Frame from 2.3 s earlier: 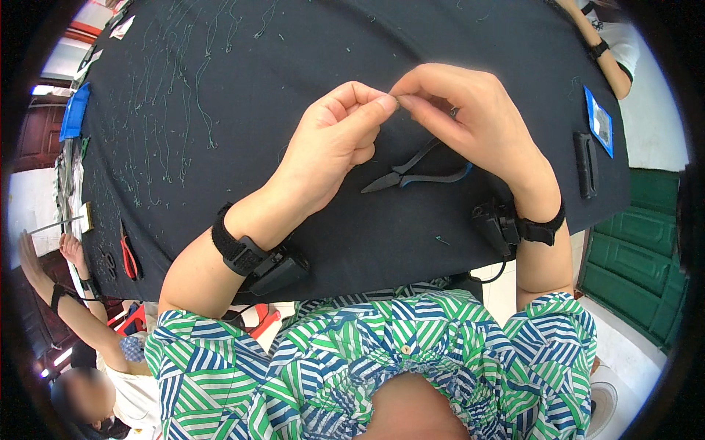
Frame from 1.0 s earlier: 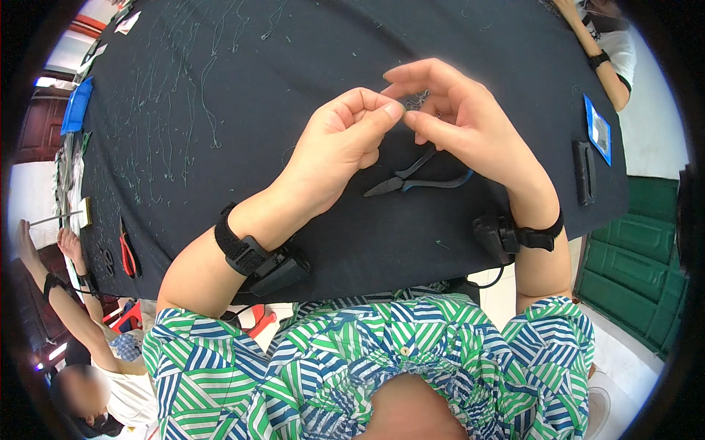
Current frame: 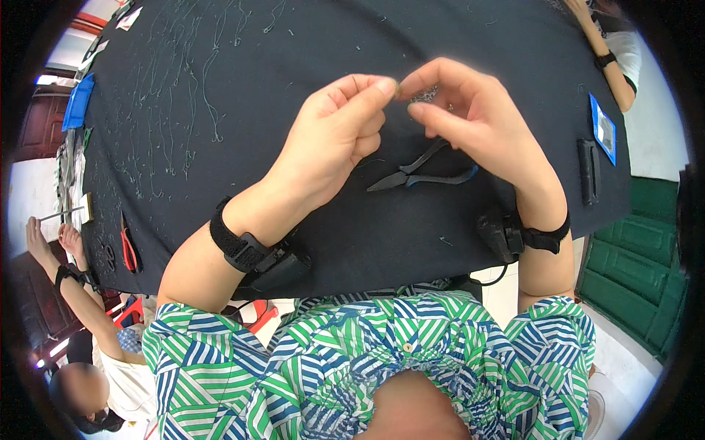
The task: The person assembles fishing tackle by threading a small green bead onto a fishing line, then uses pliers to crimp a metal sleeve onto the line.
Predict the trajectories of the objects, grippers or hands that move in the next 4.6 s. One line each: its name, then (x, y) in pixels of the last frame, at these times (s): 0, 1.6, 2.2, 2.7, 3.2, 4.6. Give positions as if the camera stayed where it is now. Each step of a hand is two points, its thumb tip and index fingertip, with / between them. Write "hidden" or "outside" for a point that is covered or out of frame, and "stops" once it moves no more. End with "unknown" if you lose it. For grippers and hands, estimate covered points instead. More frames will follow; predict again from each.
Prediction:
green fishing line: (398, 90) (406, 144) (406, 134) (403, 141) (415, 141) (406, 153)
left hand: (390, 86)/(394, 95) (380, 85)/(384, 93) (391, 92)/(395, 96) (399, 95)/(402, 101) (399, 95)/(402, 99) (402, 102)/(404, 104)
right hand: (416, 115)/(409, 92) (471, 57)/(450, 47) (438, 78)/(434, 77) (455, 63)/(446, 56) (445, 78)/(436, 70) (435, 103)/(435, 99)

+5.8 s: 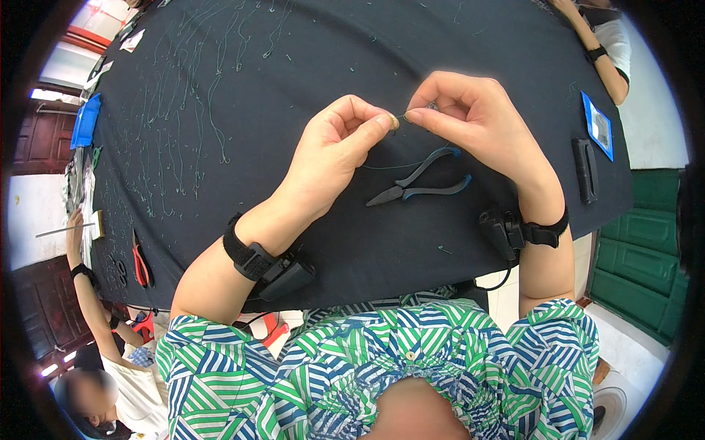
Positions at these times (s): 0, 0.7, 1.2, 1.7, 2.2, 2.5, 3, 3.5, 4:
right hand: (420, 115)/(424, 112) (419, 116)/(423, 113) (417, 119)/(421, 114) (414, 123)/(420, 119) (412, 126)/(418, 124) (411, 128)/(416, 127) (405, 132)/(413, 130) stops

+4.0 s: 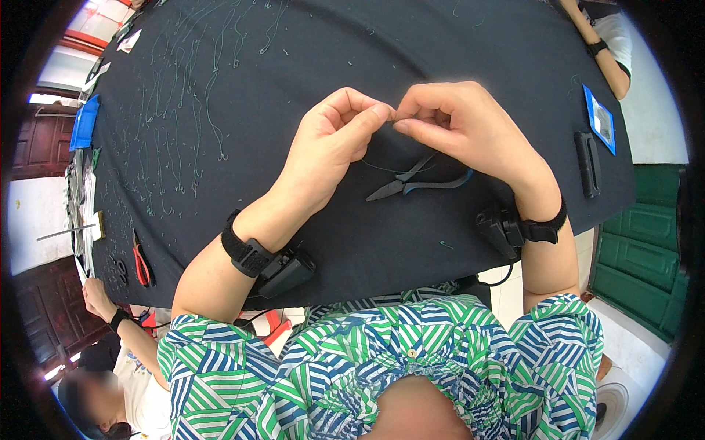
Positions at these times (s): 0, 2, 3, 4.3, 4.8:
green fishing line: (391, 170) (396, 161) (394, 152) (388, 138) (362, 102)
small metal fishing hook: hidden (400, 110) hidden (375, 109) (362, 100)
left hand: (381, 106)/(388, 114) (388, 109)/(394, 112) (382, 109)/(384, 110) (368, 109)/(367, 112) (348, 100)/(350, 107)
right hand: (405, 126)/(414, 123) (415, 108)/(415, 107) (407, 126)/(411, 105) (399, 106)/(402, 106) (398, 73)/(397, 70)

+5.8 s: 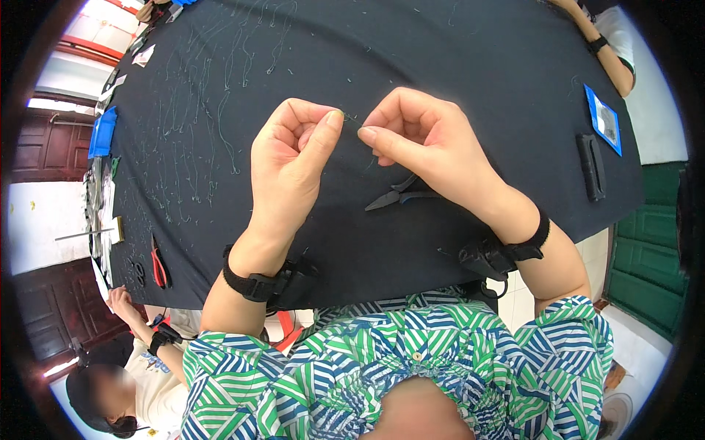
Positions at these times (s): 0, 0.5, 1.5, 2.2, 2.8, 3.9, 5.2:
green fishing line: (368, 161) (380, 153) (357, 127) (370, 167) (375, 167) (369, 166) (374, 141)
small metal fishing hook: (347, 117) (371, 133) (355, 122) (358, 125) (365, 126) (362, 130) (372, 131)
left hand: (338, 118)/(336, 118) (360, 140)/(351, 142) (341, 122)/(341, 126) (349, 123)/(345, 125) (358, 134)/(350, 136) (352, 133)/(348, 130) (362, 140)/(358, 137)
right hand: (367, 137)/(370, 139) (386, 128)/(393, 118) (358, 128)/(358, 133) (376, 136)/(382, 127) (370, 123)/(368, 120) (366, 136)/(368, 141) (382, 127)/(388, 118)

